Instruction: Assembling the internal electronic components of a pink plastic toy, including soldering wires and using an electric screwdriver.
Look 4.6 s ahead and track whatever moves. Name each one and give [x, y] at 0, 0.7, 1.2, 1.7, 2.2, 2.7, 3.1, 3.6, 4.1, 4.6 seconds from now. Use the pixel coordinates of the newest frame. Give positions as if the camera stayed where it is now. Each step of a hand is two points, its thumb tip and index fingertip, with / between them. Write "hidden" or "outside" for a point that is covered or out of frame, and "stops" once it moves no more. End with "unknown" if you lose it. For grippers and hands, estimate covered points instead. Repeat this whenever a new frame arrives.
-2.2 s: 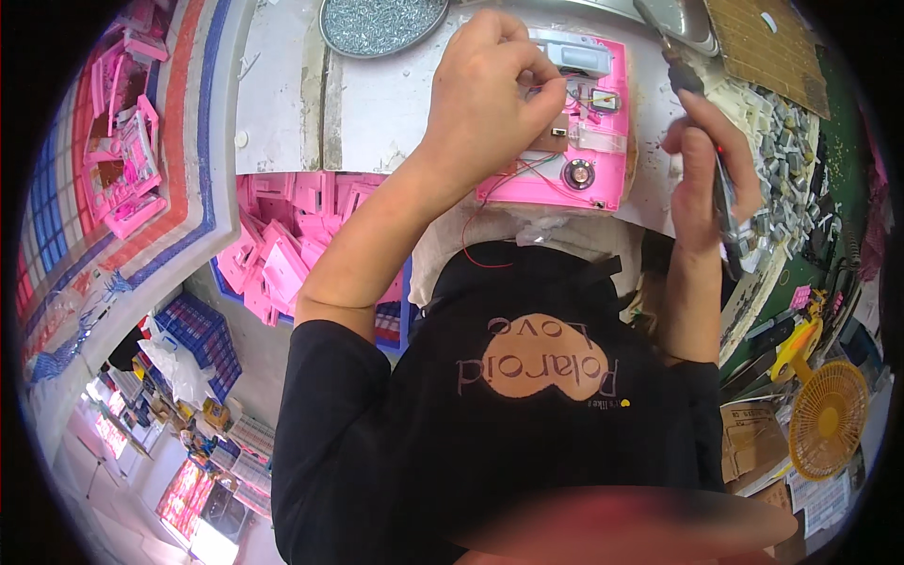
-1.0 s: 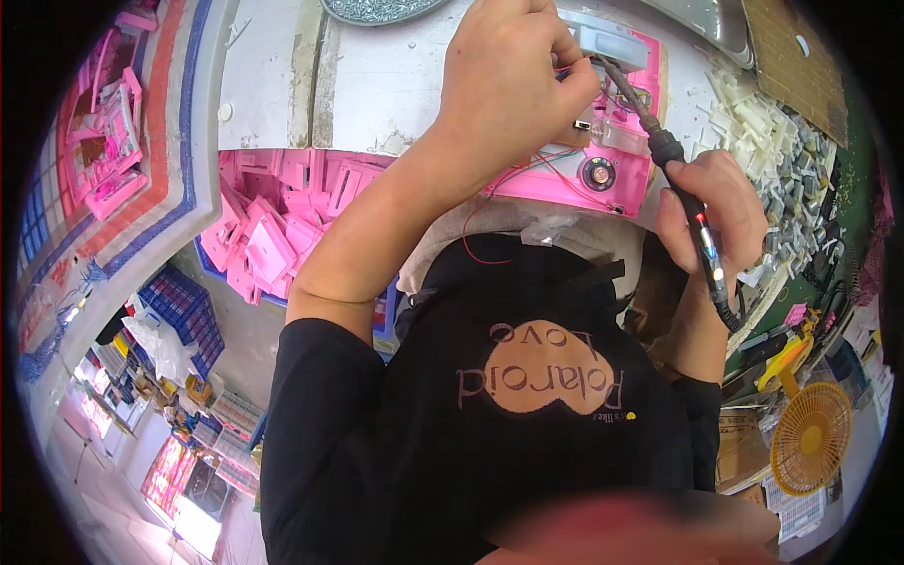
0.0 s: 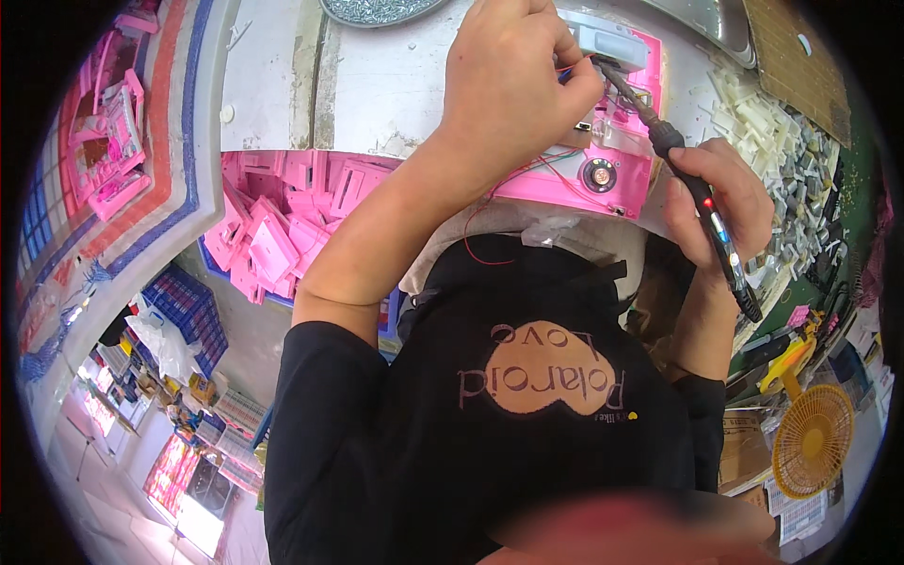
black soldering iron: [682, 164] [687, 170] [709, 195] [714, 196] [770, 195] [751, 202] [742, 194] [722, 190] [681, 137] [689, 141]
pink toy housing with electronics: [596, 127] [596, 127] [596, 127] [596, 127] [596, 127] [596, 127] [596, 127] [596, 127] [583, 116] [575, 113]
left hand: [576, 66]/[557, 62] [574, 64]/[558, 58] [571, 61]/[555, 61] [572, 60]/[556, 62] [614, 137]/[618, 128] [618, 124]/[618, 117] [609, 124]/[613, 117] [585, 106]/[581, 97] [587, 118]/[590, 103] [578, 135]/[596, 114]
right hand: [664, 171]/[680, 149] [676, 181]/[690, 155] [699, 208]/[718, 185] [703, 211]/[726, 189] [758, 233]/[781, 200] [740, 229]/[760, 196] [733, 224]/[752, 190] [713, 219]/[730, 185] [638, 155]/[681, 111] [642, 157]/[682, 119]

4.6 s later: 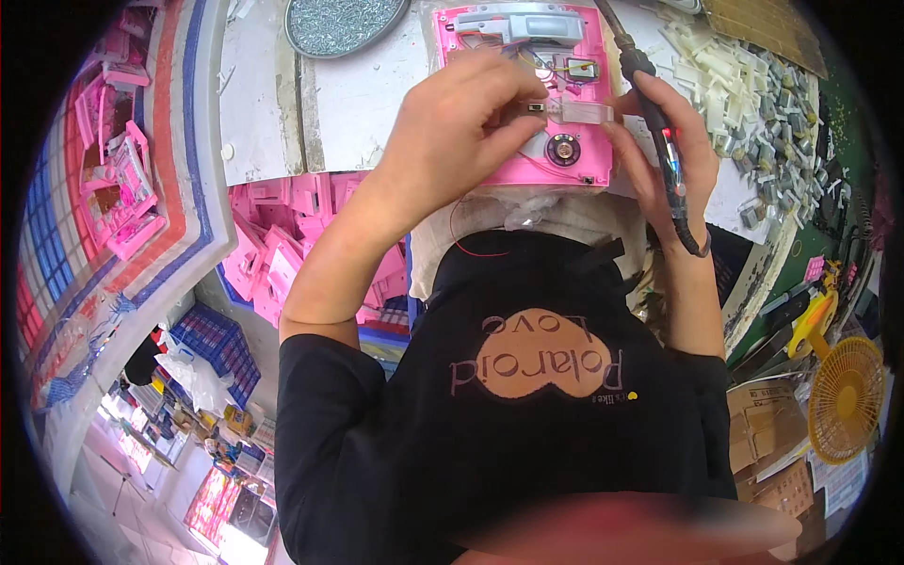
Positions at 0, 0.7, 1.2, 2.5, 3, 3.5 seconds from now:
black soldering iron: [647, 99] [628, 116] [650, 96] [672, 182] [672, 167] [695, 186]
left hand: [538, 117]/[548, 93] [558, 106]/[556, 88] [570, 108]/[564, 96] [554, 126]/[546, 116] [554, 125]/[548, 115] [550, 126]/[541, 121]
right hand: [607, 126]/[632, 77] [599, 131]/[615, 92] [599, 125]/[629, 70] [671, 193]/[666, 169] [671, 163]/[663, 148] [710, 187]/[702, 165]

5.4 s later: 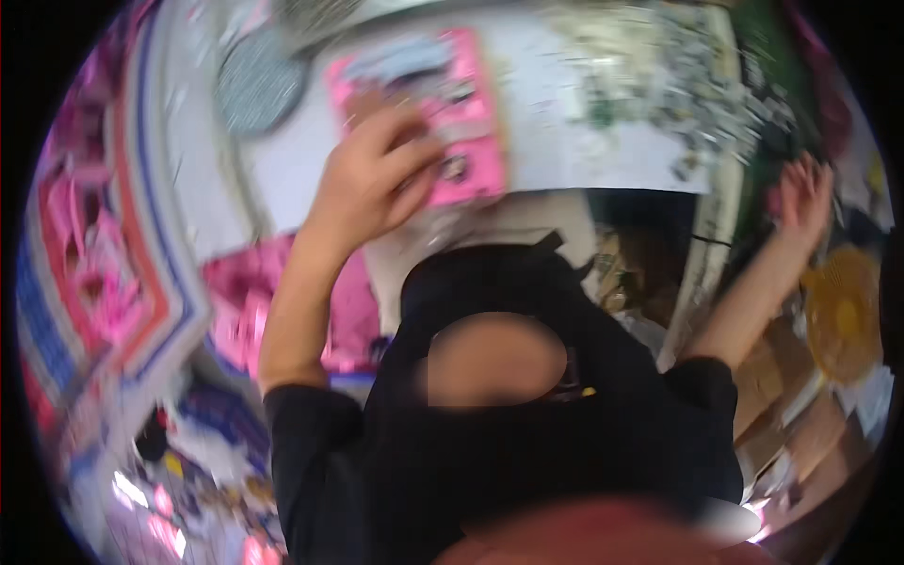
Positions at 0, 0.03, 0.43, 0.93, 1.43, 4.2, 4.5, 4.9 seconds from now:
pink toy housing with electronics: [421, 121] [421, 121] [409, 133] [405, 129] [413, 136] [389, 168] stops
pink plastic back cover: hidden hidden hidden hidden hidden hidden [395, 95] [448, 31]
left hand: [421, 170]/[432, 149] [423, 171]/[434, 148] [428, 166]/[434, 148] [438, 170]/[448, 149] [436, 119]/[438, 83] [412, 139]/[421, 96] [241, 110]/[328, 60] [357, 89]/[361, 70]
right hand: [816, 158]/[804, 147] [814, 167]/[800, 151] [492, 139]/[489, 115] [496, 122]/[491, 92] [462, 79]/[491, 74] unknown

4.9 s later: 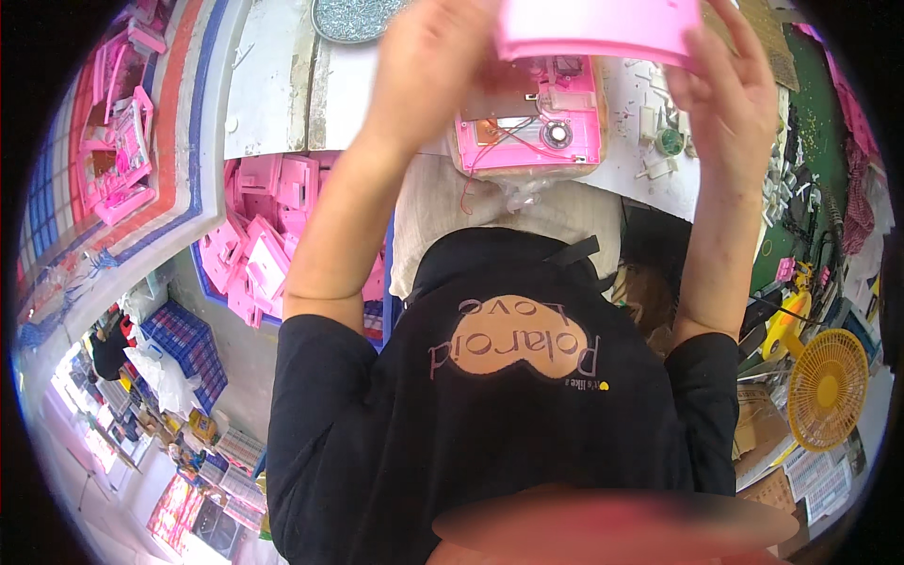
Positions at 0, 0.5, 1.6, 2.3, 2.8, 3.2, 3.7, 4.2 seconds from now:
pink plastic back cover: [599, 23] [678, 68] [533, 98] [525, 80] [528, 88] stops
left hand: [532, 21]/[518, 13] [578, 136]/[580, 88] [493, 121]/[456, 62] [494, 181]/[468, 98] [368, 10]/[361, 15] [347, 10]/[339, 16] [468, 31]/[451, 43] [469, 43]/[445, 56]
right hand: [696, 45]/outside [749, 108]/[753, 73] [580, 138]/[571, 81] [497, 166]/[432, 107] outside outside outside [588, 10]/[583, 5]

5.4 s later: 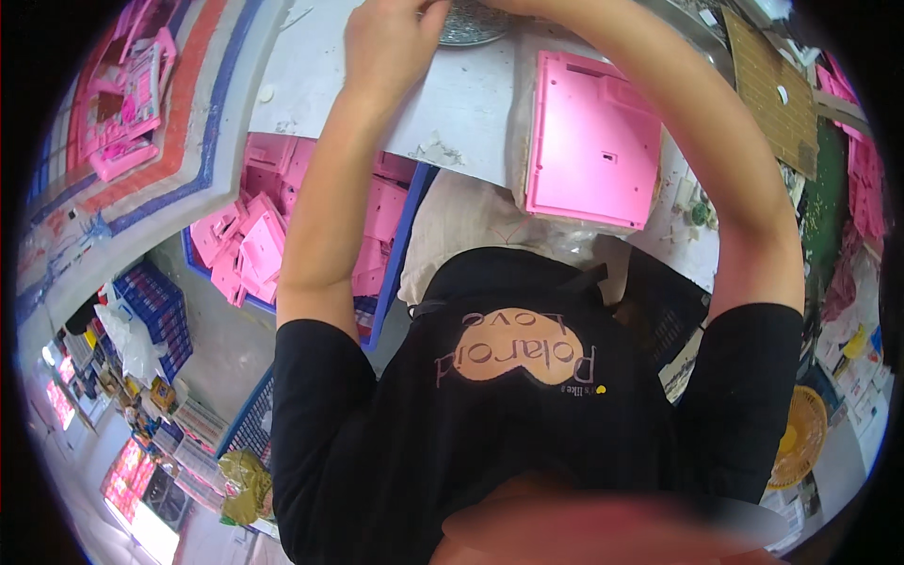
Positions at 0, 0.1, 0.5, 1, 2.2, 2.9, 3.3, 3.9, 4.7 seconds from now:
electric screwdriver: hidden hidden hidden hidden [830, 106] [810, 240] [803, 293] [768, 321] [765, 260]
left hand: [463, 3]/[453, 1] [498, 29]/[486, 26] [639, 155]/[633, 137] [616, 114]/[602, 96] [507, 54]/[504, 44] [666, 205]/[671, 184] [652, 230]/[660, 215] [611, 163]/[598, 153] [607, 182]/[591, 174]
right hand: outside outside outside [654, 198]/[669, 198] unknown

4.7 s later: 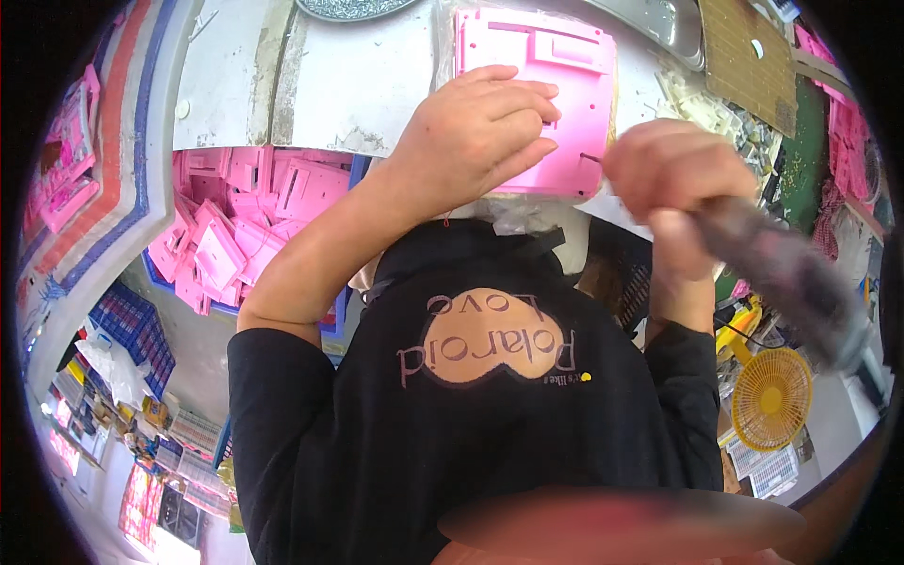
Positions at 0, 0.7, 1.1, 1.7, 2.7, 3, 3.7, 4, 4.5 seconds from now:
electric screwdriver: [742, 240] [769, 59] [773, 87] [673, 29] outside outside [619, 133] [596, 159] [560, 176]
left hand: [547, 149]/[528, 143] [546, 155]/[527, 147] [542, 143]/[540, 129] [477, 62]/[451, 47] [425, 22]/[400, 20] [478, 97]/[449, 81] outside outside [440, 34]/[413, 28]
right hand: [670, 225]/[687, 222] [688, 16]/[692, 28] [818, 123]/[803, 60] [721, 52]/outside outside outside [597, 151]/[540, 70] [492, 163]/[498, 109] [501, 181]/[466, 121]

